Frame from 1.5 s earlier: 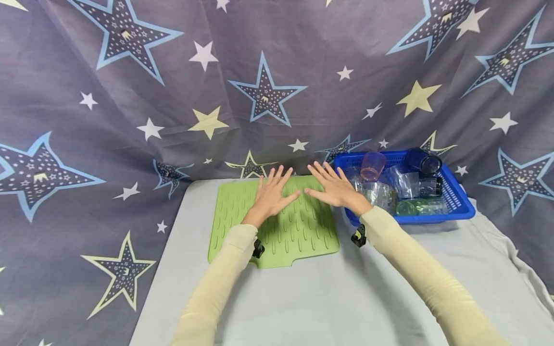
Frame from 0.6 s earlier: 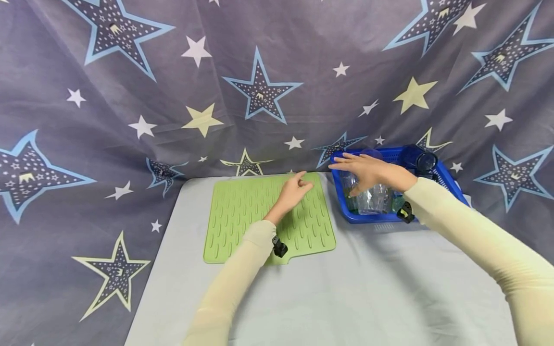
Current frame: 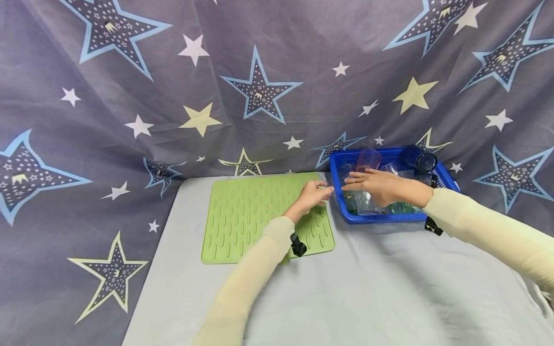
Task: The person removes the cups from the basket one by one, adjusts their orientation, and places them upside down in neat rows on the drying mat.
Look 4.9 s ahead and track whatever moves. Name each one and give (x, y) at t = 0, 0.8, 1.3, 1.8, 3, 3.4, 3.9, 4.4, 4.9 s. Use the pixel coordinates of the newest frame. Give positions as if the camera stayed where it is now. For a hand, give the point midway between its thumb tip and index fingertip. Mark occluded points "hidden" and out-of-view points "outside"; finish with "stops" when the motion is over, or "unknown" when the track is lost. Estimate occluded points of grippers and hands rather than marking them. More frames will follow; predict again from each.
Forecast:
clear plastic cup: (367, 200) (367, 200) (367, 198) (367, 196) (359, 160) (353, 147) (345, 148) (338, 149) (332, 150)
right hand: (353, 192) (358, 199) (357, 201) (358, 199) (349, 161) (344, 150) (336, 147) (331, 147) (328, 148)

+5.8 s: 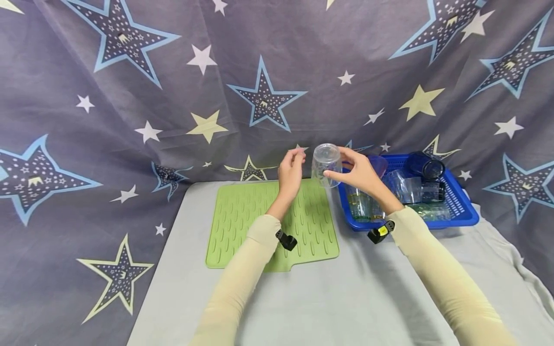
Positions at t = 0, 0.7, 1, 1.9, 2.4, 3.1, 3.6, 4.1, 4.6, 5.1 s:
clear plastic cup: (326, 165) (324, 170) (323, 172) (321, 174) (309, 173) (266, 179) (247, 187) (240, 193) (237, 196) (235, 198)
left hand: (296, 151) (322, 150) (322, 154) (313, 164) (303, 162) (262, 165) (241, 172) (235, 176) (233, 182) (232, 184)
right hand: (322, 161) (314, 171) (312, 173) (306, 177) (300, 175) (321, 163) (346, 162) (355, 166) (364, 171) (363, 172)

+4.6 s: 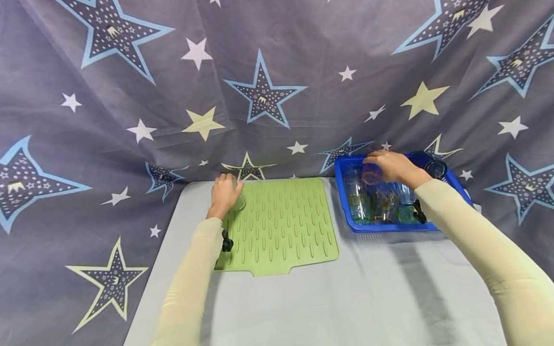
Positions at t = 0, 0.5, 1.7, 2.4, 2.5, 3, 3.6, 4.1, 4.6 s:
pink translucent cup: (373, 171) (371, 173) (368, 173) (370, 170) (370, 168) (370, 157) (356, 147) (350, 148) (343, 156)
left hand: (230, 180) (229, 183) (230, 182) (231, 184) (231, 184) (231, 183) (231, 183) (233, 182) (243, 171)
right hand: (364, 170) (363, 172) (359, 174) (361, 173) (361, 171) (361, 156) (349, 145) (342, 144) (335, 150)

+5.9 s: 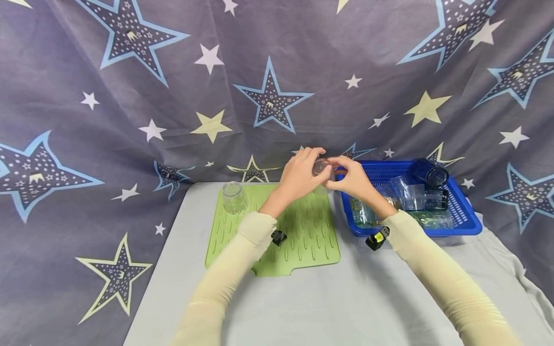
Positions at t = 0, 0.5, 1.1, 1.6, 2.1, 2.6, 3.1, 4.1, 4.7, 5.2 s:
pink translucent cup: (323, 173) (323, 174) (323, 176) (319, 174) (301, 174) (281, 180) (268, 187) (260, 192) (260, 196) (260, 198)
left hand: (319, 160) (322, 163) (317, 170) (312, 166) (297, 165) (278, 169) (266, 175) (260, 179) (259, 181) (258, 185)
right hand: (317, 172) (312, 175) (310, 177) (308, 172) (321, 170) (348, 169) (366, 185) (389, 196) (394, 202) (395, 202)

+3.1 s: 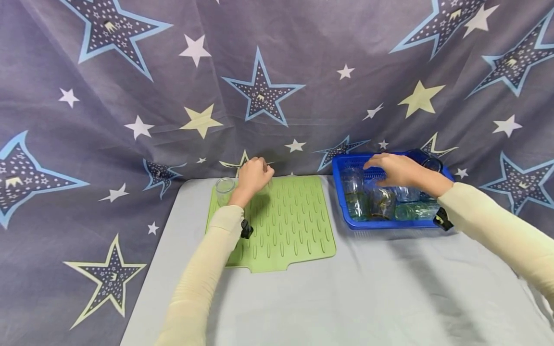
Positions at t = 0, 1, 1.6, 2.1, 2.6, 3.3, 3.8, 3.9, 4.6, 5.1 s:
pink translucent cup: (261, 183) (253, 188) (254, 191) stops
light blue translucent cup: (407, 193) (407, 193) (403, 190) (404, 190) (404, 190) (404, 190) (402, 186) (402, 185) (399, 177) (390, 160)
left hand: (259, 171) (254, 174) (253, 177) stops
right hand: (361, 178) (384, 189) (388, 194) (389, 195) (389, 194) (389, 193) (391, 192) (391, 191) (390, 179) (380, 161)

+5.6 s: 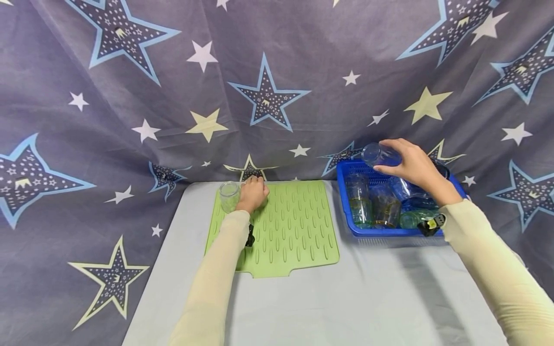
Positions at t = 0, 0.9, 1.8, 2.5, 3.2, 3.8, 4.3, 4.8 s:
light blue translucent cup: (379, 156) (352, 162) (339, 170) (333, 170) (327, 171) stops
left hand: (256, 183) (256, 183) (257, 184) (263, 176) (290, 155) (320, 156) (325, 158) (322, 161)
right hand: (371, 157) (348, 160) (334, 166) (329, 167) (324, 168) (319, 171) stops

